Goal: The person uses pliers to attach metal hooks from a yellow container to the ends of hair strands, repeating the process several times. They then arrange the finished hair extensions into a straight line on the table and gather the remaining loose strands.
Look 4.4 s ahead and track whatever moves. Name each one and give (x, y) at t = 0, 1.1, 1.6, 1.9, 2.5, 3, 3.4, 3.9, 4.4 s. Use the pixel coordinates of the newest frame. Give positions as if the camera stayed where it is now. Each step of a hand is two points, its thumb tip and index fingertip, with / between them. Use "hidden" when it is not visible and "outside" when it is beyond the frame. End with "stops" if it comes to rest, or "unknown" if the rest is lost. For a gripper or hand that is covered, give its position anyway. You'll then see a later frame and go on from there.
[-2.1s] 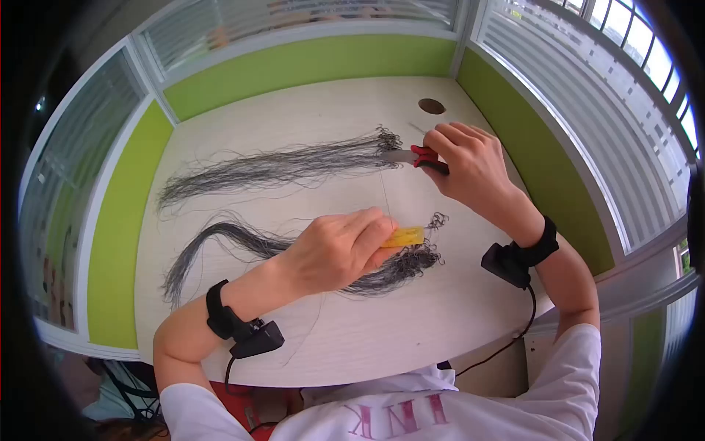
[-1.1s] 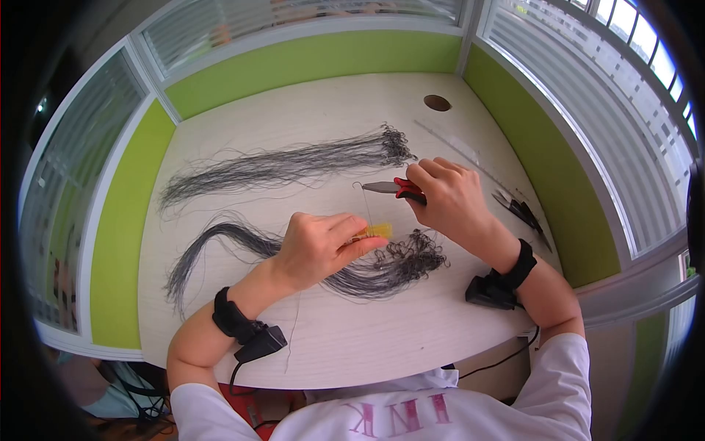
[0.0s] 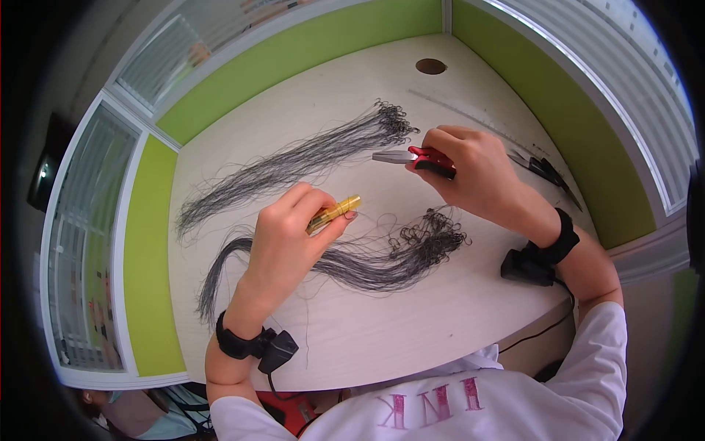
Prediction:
red and black pliers: (419, 159) (396, 207) (410, 176) (405, 182) (395, 204) (408, 178) (404, 188) stops
yellow translucent lighter-like container: (334, 213) (335, 220) (326, 187) (330, 185) (316, 199) (321, 197) (324, 198) stops
metal hook with thin black strand: (350, 215) (348, 215) (362, 168) (359, 170) (350, 189) (352, 195) stops
left hand: (348, 218)/(330, 211) (351, 222)/(331, 221) (336, 186)/(341, 171) (336, 186)/(345, 180) (346, 200)/(347, 197) (348, 204)/(347, 205) stops
right hand: (417, 168)/(434, 158) (407, 206)/(417, 195) (390, 198)/(416, 185) (386, 202)/(417, 203) (378, 223)/(411, 232) (411, 177)/(420, 161) (410, 181)/(418, 165) (411, 178)/(420, 167) (412, 183)/(426, 172)

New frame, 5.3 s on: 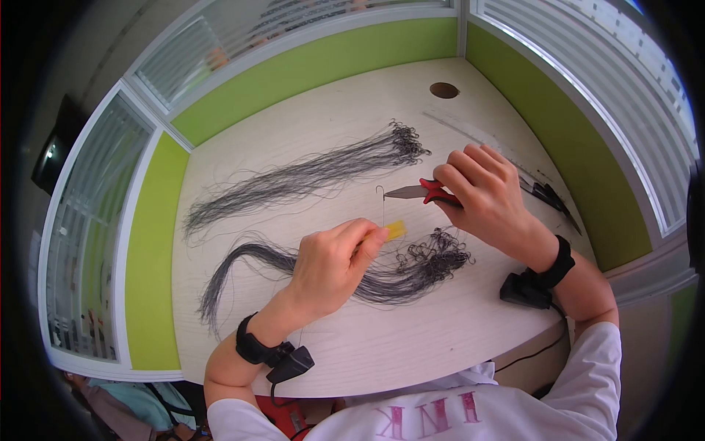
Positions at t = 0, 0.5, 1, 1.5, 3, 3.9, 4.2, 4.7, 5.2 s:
red and black pliers: (430, 191) (419, 207) (439, 151) (430, 175) (401, 234) (411, 212) (401, 233) (396, 245) (398, 242)
yellow translucent lighter-like container: (388, 233) (386, 241) (426, 294) (365, 216) (346, 207) (334, 209) (312, 204) (323, 220) (341, 248)
metal hook with thin black strand: (382, 193) (372, 209) (373, 221) (373, 235) hidden (368, 228) (362, 224) (350, 215) hidden
left hand: (387, 237)/(371, 240) (391, 248)/(370, 244) (413, 287)/(394, 279) (354, 204)/(367, 232) (337, 184)/(361, 221) (327, 180)/(348, 224) (292, 170)/(330, 222) (298, 185)/(325, 254) (317, 225)/(341, 276)
right hand: (434, 196)/(447, 183) (428, 212)/(435, 198) (437, 163)/(458, 155) (425, 192)/(444, 185) (397, 257)/(417, 270) (399, 232)/(416, 251) (389, 255)/(409, 270) (386, 266)/(403, 289) (386, 266)/(404, 284)

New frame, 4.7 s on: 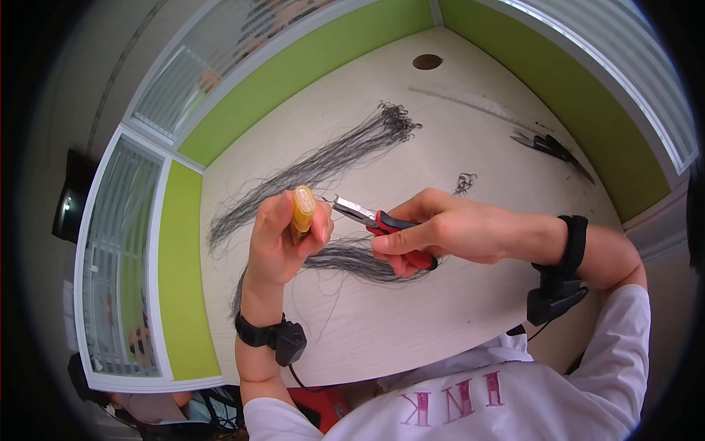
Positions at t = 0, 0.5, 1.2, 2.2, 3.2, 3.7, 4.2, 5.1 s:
red and black pliers: (380, 222) (383, 218) (406, 140) (417, 117) (438, 109) (457, 146) (435, 197) (487, 159)
yellow translucent lighter-like container: (303, 209) (324, 233) (304, 215) (194, 237) (251, 213) (293, 270) (354, 225) (336, 213)
left hand: (273, 183)/(314, 240) (292, 214)/(333, 260) (302, 214)/(305, 238) (200, 239)/(198, 249) (262, 216)/(252, 219) (307, 283)/(294, 274) (362, 237)/(361, 222) (355, 214)/(353, 216)
right hand: (371, 244)/(395, 265) (371, 244)/(398, 259) (399, 166)/(428, 168) (419, 134)/(438, 119) (433, 129)/(452, 115) (457, 162)/(468, 141) (457, 204)/(432, 182) (498, 165)/(492, 152)

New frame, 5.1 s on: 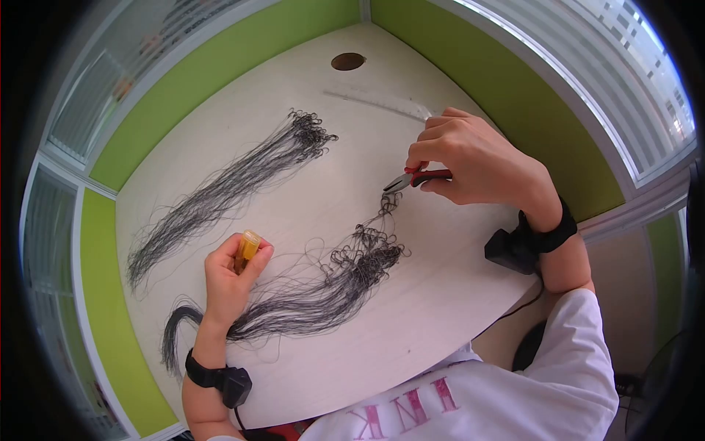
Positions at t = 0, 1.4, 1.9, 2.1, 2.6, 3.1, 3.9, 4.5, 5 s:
red and black pliers: (415, 176) hidden (360, 175) (350, 208) (345, 208) (345, 206) (346, 213) (347, 220) (347, 219)
yellow translucent lighter-like container: (247, 250) (267, 235) (257, 227) (266, 225) (258, 218) (259, 234) (278, 241) (291, 245) (281, 241)
metal hook with thin black strand: hidden (289, 208) (296, 211) (303, 213) (291, 208) (289, 216) (301, 223) (310, 225) (305, 229)
left hand: (268, 250)/(265, 252) (279, 233)/(301, 215) (290, 227)/(284, 222) (297, 227)/(291, 223) (286, 219)/(285, 216) (288, 230)/(280, 228) (300, 236)/(295, 241) stops

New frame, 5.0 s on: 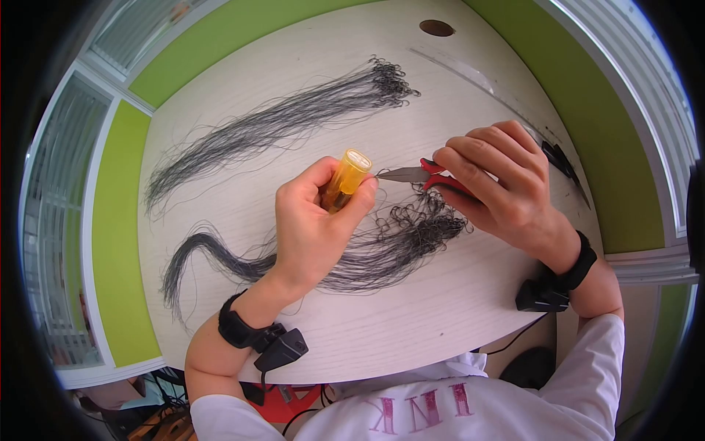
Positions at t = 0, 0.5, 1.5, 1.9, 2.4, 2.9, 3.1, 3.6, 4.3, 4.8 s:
red and black pliers: (430, 174) (429, 174) (458, 144) (464, 124) (466, 120) (466, 139) (457, 130) (435, 184) (445, 151) (435, 162)
yellow translucent lighter-like container: (347, 180) (349, 182) (363, 170) (371, 176) (401, 172) (402, 179) (376, 172) (324, 130) (393, 210) (402, 225)
metal hook with thin black strand: (380, 173) (381, 171) (398, 136) (408, 118) (408, 110) (398, 129) (402, 125) (369, 189) (391, 144) (381, 153)
left hand: (373, 181)/(365, 185) (371, 187)/(365, 183) (393, 193)/(385, 171) (398, 196)/(390, 174) (402, 196)/(402, 155) (402, 204)/(400, 165) (394, 196)/(385, 153) (329, 132)/(331, 121) (410, 222)/(366, 221) (418, 241)/(389, 227)
right hand: (447, 188)/(444, 157) (447, 188)/(444, 156) (468, 160)/(476, 125) (475, 145)/(479, 111) (474, 145)/(479, 109) (469, 161)/(483, 121) (461, 150)/(469, 119) (444, 197)/(447, 162) (450, 169)/(454, 141) (439, 184)/(444, 152)

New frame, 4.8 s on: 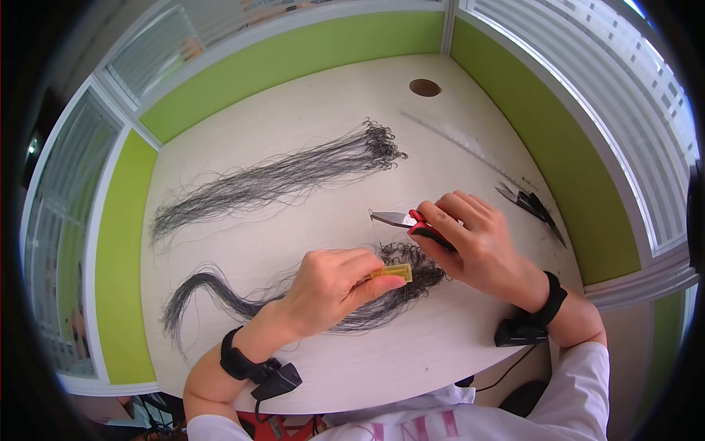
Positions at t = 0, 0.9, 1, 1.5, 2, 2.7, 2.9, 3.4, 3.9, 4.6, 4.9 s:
red and black pliers: (416, 222) (408, 238) (414, 228) (415, 230) (438, 183) (415, 172) (416, 171) (424, 170) (411, 193) (405, 213) (403, 218)
yellow translucent lighter-like container: (388, 275) (398, 287) (395, 283) (398, 283) (319, 214) (156, 212) (143, 220) (117, 239) (291, 217) (357, 228) (355, 227)
metal hook with thin black strand: (371, 215) (361, 233) (367, 222) (368, 223) (402, 169) (386, 168) (387, 167) hidden hidden hidden hidden
left hand: (401, 288)/(377, 277) (407, 300)/(380, 289) (403, 298)/(378, 285) (407, 299)/(381, 286) (347, 221)/(320, 230) (173, 217)/(161, 224) (150, 213)/(148, 221) (124, 232)/(110, 237) (332, 221)/(329, 207) (396, 252)/(407, 236) (394, 251)/(404, 241)
right hand: (420, 240)/(423, 213) (414, 253)/(413, 227) (418, 250)/(418, 223) (416, 252)/(414, 224) (439, 198)/(444, 184) (426, 180)/(430, 176) (425, 182)/(431, 179) (427, 184)/(433, 173) (406, 223)/(397, 205) (406, 252)/(386, 220) (405, 258)/(386, 225)

